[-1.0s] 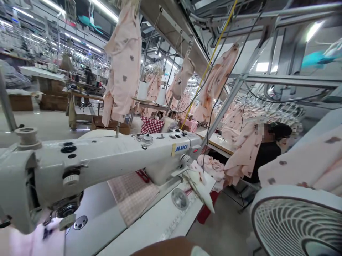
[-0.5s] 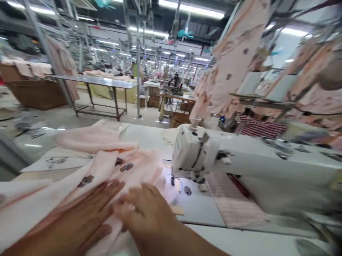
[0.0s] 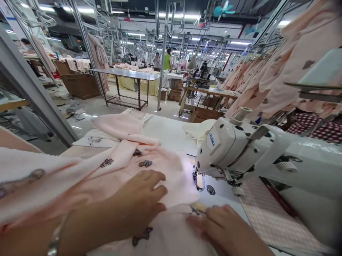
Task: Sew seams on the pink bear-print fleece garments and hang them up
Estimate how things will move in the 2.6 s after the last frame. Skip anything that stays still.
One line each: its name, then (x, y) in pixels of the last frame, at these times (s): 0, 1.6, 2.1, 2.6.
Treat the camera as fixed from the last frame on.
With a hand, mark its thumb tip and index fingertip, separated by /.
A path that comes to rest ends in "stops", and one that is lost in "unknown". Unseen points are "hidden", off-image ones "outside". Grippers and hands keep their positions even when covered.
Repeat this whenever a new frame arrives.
pink bear-print fleece garment: (120, 178) (125, 169) (129, 165) (125, 190)
left hand: (163, 208)/(166, 195) (190, 208)/(197, 193) (193, 192)/(195, 185) (197, 244)/(200, 239)

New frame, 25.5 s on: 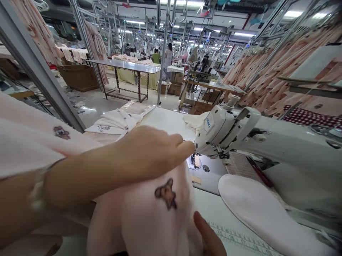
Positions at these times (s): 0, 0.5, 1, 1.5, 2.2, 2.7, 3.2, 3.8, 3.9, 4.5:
pink bear-print fleece garment: (134, 203) (130, 176) (127, 172) (133, 166) (141, 158) (146, 146) (144, 144) (146, 142) (145, 144) (149, 136)
left hand: (176, 159)/(178, 165) (180, 161)/(183, 162) (178, 211)/(187, 193) (192, 191)/(192, 172) (189, 182)/(191, 184) (192, 160)/(190, 162) (188, 152)/(192, 144) (188, 153)/(187, 153) (188, 154)/(188, 153) (187, 149)/(189, 146)

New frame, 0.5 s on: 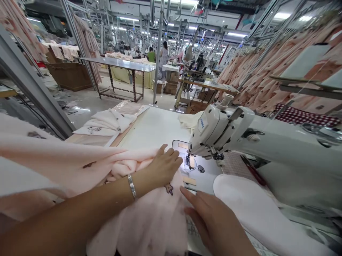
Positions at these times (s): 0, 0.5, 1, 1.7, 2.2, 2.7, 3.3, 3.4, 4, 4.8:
pink bear-print fleece garment: (120, 181) (116, 178) (123, 170) (132, 161) (138, 148) (136, 147) (138, 144) (137, 146) (141, 138) (142, 146)
left hand: (173, 163)/(176, 163) (171, 216)/(180, 196) (186, 194)/(186, 173) (182, 184)/(185, 186) (186, 161)/(184, 163) (182, 153)/(186, 144) (182, 154)/(181, 153) (181, 155)/(181, 154) (181, 150)/(182, 147) (180, 182)/(179, 181)

